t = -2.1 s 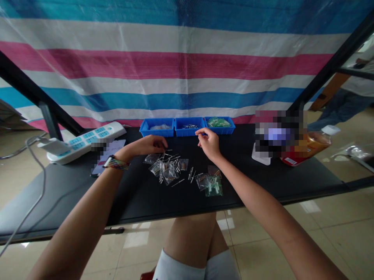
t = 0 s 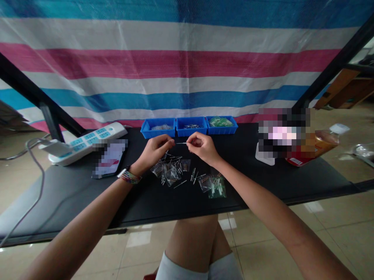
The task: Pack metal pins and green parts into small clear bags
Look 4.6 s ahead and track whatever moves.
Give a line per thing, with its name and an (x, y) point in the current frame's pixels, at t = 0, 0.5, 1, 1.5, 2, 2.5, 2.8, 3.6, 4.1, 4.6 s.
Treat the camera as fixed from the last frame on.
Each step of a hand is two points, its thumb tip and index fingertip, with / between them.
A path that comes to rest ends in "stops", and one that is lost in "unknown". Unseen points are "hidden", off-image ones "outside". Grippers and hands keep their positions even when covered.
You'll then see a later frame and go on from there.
thin metal pin: hidden hidden (172, 151) (180, 146) (183, 144) (182, 143) (181, 143) (186, 139) hidden hidden
left hand: (175, 142)/(173, 148) (167, 154)/(165, 155) (170, 153)/(169, 152) (178, 147)/(176, 147) (180, 148)/(176, 147) (178, 144)/(175, 146) (178, 143)/(172, 149) (173, 152)/(175, 152) (172, 158)/(175, 157) (180, 149)/(182, 144)
right hand: (186, 145)/(188, 145) (206, 127)/(202, 127) (192, 144)/(188, 146) (183, 149)/(184, 147) (186, 142)/(188, 146) (185, 143)/(188, 142) (184, 146)/(187, 144) (190, 139)/(193, 139) (201, 129)/(201, 128) (183, 149)/(183, 147)

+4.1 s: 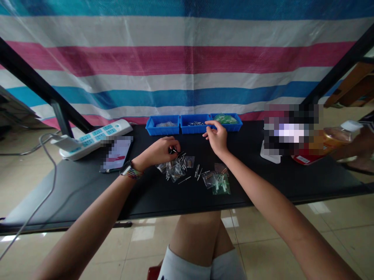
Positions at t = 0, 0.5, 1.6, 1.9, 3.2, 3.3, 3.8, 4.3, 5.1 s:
thin metal pin: hidden (185, 141) (187, 138) (188, 138) (201, 124) (201, 121) hidden hidden hidden
thin metal pin: hidden hidden hidden hidden hidden hidden (181, 146) (185, 140) (186, 139)
left hand: (176, 154)/(179, 153) (184, 145)/(186, 140) (185, 141)/(182, 139) (185, 142)/(181, 140) (178, 152)/(180, 152) (178, 154)/(180, 154) (179, 150)/(180, 149) (185, 141)/(183, 140) (183, 139)/(180, 145)
right hand: (205, 126)/(205, 125) (188, 144)/(188, 143) (191, 136)/(193, 138) (192, 134)/(194, 138) (204, 125)/(206, 127) (205, 126)/(205, 124) (201, 134)/(196, 136) (187, 145)/(186, 142) (190, 137)/(192, 140)

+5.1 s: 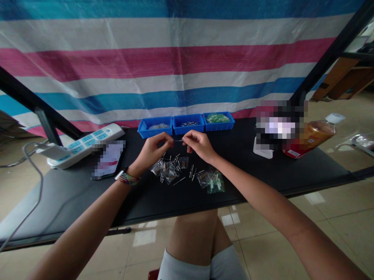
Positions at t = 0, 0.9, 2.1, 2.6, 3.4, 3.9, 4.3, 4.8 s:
thin metal pin: (178, 141) (183, 135) hidden hidden hidden hidden hidden hidden
thin metal pin: hidden hidden (177, 143) (178, 140) (179, 140) (178, 141) (178, 142) (192, 121)
left hand: (175, 140)/(172, 146) (173, 146)/(171, 150) (178, 144)/(176, 140) (177, 143)/(175, 139) (176, 138)/(173, 147) (174, 141)/(172, 150) (176, 140)/(175, 152) (173, 153)/(177, 151)
right hand: (182, 138)/(184, 141) (187, 134)/(190, 134) (179, 146)/(179, 146) (181, 140)/(182, 141) (181, 138)/(185, 139) (181, 138)/(184, 141) (181, 143)/(185, 142) (196, 123)/(197, 124)

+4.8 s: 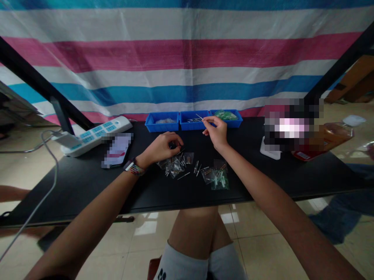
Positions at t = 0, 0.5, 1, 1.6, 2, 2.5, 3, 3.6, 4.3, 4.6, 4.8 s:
left hand: (179, 148)/(183, 146) (182, 151)/(182, 151) (184, 137)/(185, 132) (182, 135)/(179, 134) (182, 134)/(180, 138) (186, 140)/(182, 139) (180, 134)/(177, 138) (180, 133)/(176, 140) (175, 148)/(176, 144) (172, 148)/(176, 144) (178, 145)/(181, 141)
right hand: (203, 119)/(203, 120) (197, 125)/(197, 129) (188, 135)/(188, 138) (188, 133)/(189, 132) (189, 132)/(191, 133) (190, 128)/(192, 132) (190, 132)/(191, 131) (188, 136)/(191, 135) (210, 120)/(208, 118) (204, 126)/(200, 127) (195, 133)/(192, 134)

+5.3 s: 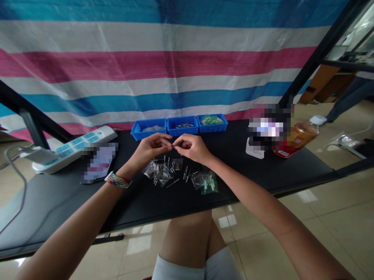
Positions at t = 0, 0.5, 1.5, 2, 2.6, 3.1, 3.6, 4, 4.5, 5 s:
thin metal pin: (172, 145) (174, 142) (170, 144) (190, 124) hidden hidden hidden hidden hidden hidden
left hand: (172, 148)/(171, 138) (170, 143)/(166, 145) (165, 140)/(162, 150) (159, 160)/(161, 160) (161, 150)/(165, 145) (169, 145)/(166, 147) (170, 147)/(168, 147) (170, 145)/(168, 151) (169, 145)/(168, 148) (170, 143)/(169, 151)
right hand: (174, 148)/(173, 147) (176, 138)/(181, 143) (173, 146)/(177, 144) (194, 125)/(194, 127) (188, 132)/(187, 134) (173, 146)/(178, 144) (175, 138)/(180, 144) (174, 143)/(178, 142) stops

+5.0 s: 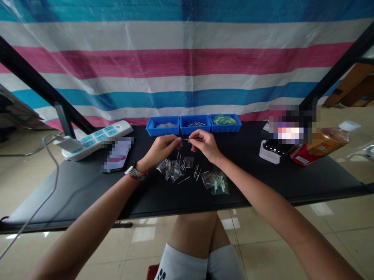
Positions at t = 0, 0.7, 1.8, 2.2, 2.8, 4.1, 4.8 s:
thin metal pin: (185, 139) (199, 124) hidden hidden hidden hidden hidden
left hand: (184, 140)/(182, 148) (179, 155)/(181, 150) (185, 143)/(181, 142) (184, 143)/(180, 141) (181, 141)/(179, 140) (180, 156)/(178, 157) (179, 150)/(182, 149)
right hand: (187, 140)/(191, 139) (203, 126)/(204, 126) (186, 145)/(187, 143) (188, 140)/(190, 143) (188, 141)/(191, 139) (212, 124)/(209, 123) (194, 141)/(191, 142)

